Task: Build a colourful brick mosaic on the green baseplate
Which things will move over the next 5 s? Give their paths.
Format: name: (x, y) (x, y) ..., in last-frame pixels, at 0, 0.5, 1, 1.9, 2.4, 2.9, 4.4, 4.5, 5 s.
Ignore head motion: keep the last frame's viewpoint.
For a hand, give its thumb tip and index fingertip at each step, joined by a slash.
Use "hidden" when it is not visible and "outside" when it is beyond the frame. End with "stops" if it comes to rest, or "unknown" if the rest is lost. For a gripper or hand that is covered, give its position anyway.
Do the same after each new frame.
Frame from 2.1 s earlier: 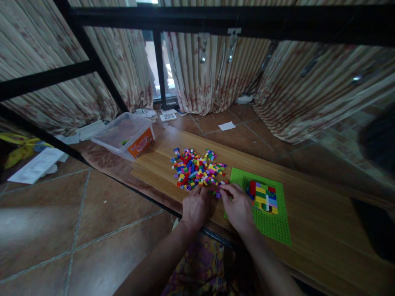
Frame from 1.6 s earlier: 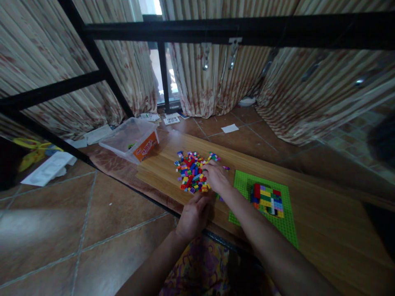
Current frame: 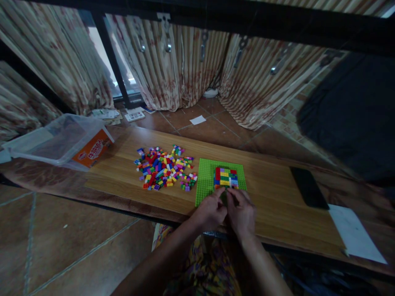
purple square brick: hidden hidden hidden hidden hidden (211, 190) hidden hidden (224, 188)
left hand: (224, 210)/(226, 188) (227, 207)/(228, 189) (227, 207)/(228, 191) (183, 205)/(185, 192) (188, 190)/(190, 188) (210, 192)/(211, 190) (223, 191)/(225, 189) (223, 191)/(225, 187) (220, 185)/(216, 175)
right hand: (230, 193)/(226, 191) (233, 186)/(238, 181) (230, 185)/(236, 179) (237, 186)/(243, 181) (258, 195)/(262, 191) (255, 195)/(256, 191) (254, 195)/(252, 190) stops

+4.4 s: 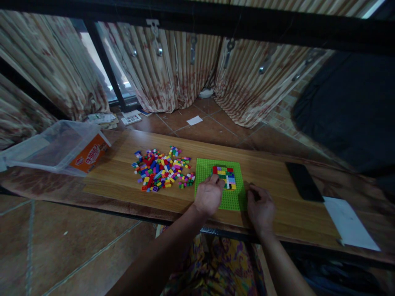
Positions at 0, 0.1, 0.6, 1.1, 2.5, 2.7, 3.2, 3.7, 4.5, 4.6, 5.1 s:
left hand: (220, 189)/(223, 188) (220, 189)/(222, 185) (217, 184)/(213, 174) (219, 184)/(213, 174) (122, 169)/(125, 165) (124, 169)/(126, 165) (125, 170)/(126, 165) (125, 170)/(126, 166) (170, 174)/(173, 184) (171, 175)/(173, 187) (170, 177)/(170, 189)
right hand: (251, 191)/(249, 187) (251, 192)/(249, 187) (251, 191)/(248, 188) (249, 191)/(246, 189) (197, 190)/(194, 184) (186, 175)/(183, 172) (177, 168)/(174, 168) (172, 166)/(178, 162) (172, 188)/(169, 172) (173, 190)/(171, 175) (179, 185)/(176, 180)

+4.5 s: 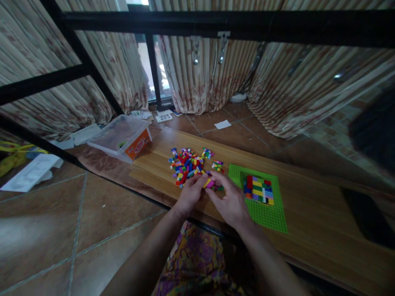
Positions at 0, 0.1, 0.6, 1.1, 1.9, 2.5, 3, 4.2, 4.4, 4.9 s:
yellow rectangular brick: (208, 182) (207, 183) (205, 187) (203, 185) (215, 189) (241, 207) (227, 198) (215, 177) stops
left hand: (210, 174)/(208, 184) (209, 175)/(208, 187) (207, 177)/(204, 189) (203, 176)/(204, 187) (216, 183)/(214, 194) (208, 166)/(211, 166) (202, 171)/(207, 165) (189, 186)/(186, 178) (187, 189)/(188, 179) (186, 190)/(187, 182)
right hand: (209, 188)/(208, 172) (210, 190)/(209, 176) (214, 186)/(212, 181) (209, 184)/(208, 175) (216, 193)/(213, 186) (239, 212)/(238, 202) (227, 200)/(224, 192) (208, 189)/(204, 185) (203, 191)/(199, 187) (197, 189)/(195, 188)

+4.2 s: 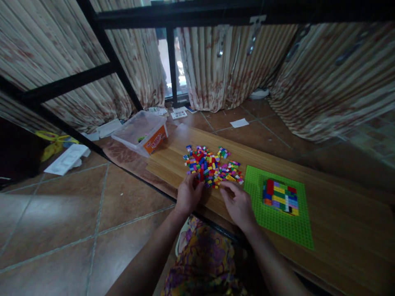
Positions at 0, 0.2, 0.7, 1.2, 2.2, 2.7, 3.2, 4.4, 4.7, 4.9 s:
lilac square brick: hidden hidden (213, 186) (254, 203) (283, 201) (280, 199) stops
left hand: (203, 183)/(200, 175) (201, 186)/(202, 177) (200, 187)/(202, 179) (223, 200)/(225, 196) (224, 198)/(228, 197) (223, 198)/(226, 197) (223, 198)/(225, 195) (266, 201)/(266, 195) stops
right hand: (223, 189)/(218, 184) (217, 190)/(214, 186) (212, 188)/(209, 186) (253, 203)/(248, 198) (277, 197)/(272, 197) (272, 193)/(266, 195) stops

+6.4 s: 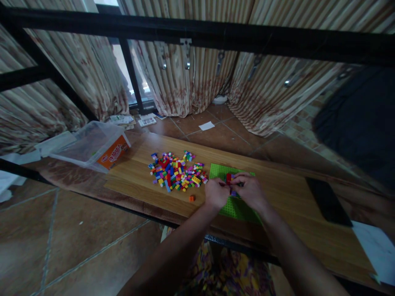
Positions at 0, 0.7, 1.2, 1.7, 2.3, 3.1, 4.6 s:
small pale pink brick: hidden (205, 180) (203, 171) (210, 168) (227, 192) (233, 189) (229, 186)
left hand: (227, 187)/(228, 186) (189, 201)/(190, 194) (189, 195)/(192, 192) (189, 196)/(191, 191) (200, 202)/(204, 193) (228, 205)/(226, 189) (181, 162)/(182, 160)
right hand: (231, 184)/(230, 184) (236, 187)/(233, 187) (203, 168)/(199, 171) (213, 168)/(210, 170) (231, 191)/(228, 192) (237, 188)/(236, 190) (262, 206)/(262, 207)

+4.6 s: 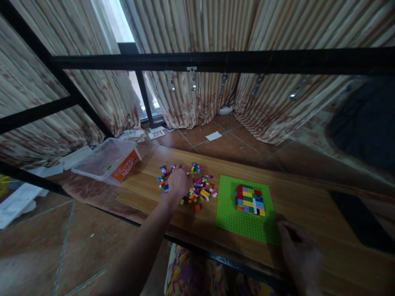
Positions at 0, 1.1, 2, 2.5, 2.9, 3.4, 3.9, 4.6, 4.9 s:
left hand: (189, 174)/(190, 172) (238, 211)/(239, 210) (242, 205)/(237, 205) (243, 204)/(237, 203) (240, 200)/(236, 207) (239, 199)/(235, 205) (239, 198)/(234, 205) (238, 198)/(235, 205) (239, 202)/(236, 206)
right hand: (280, 225)/(280, 225) (276, 222)/(274, 222) (275, 222)/(272, 222) (275, 222)/(271, 222) (275, 222)/(271, 222) (275, 222)/(269, 221) (275, 222)/(268, 221) (254, 202)/(251, 191) (258, 204)/(255, 191)

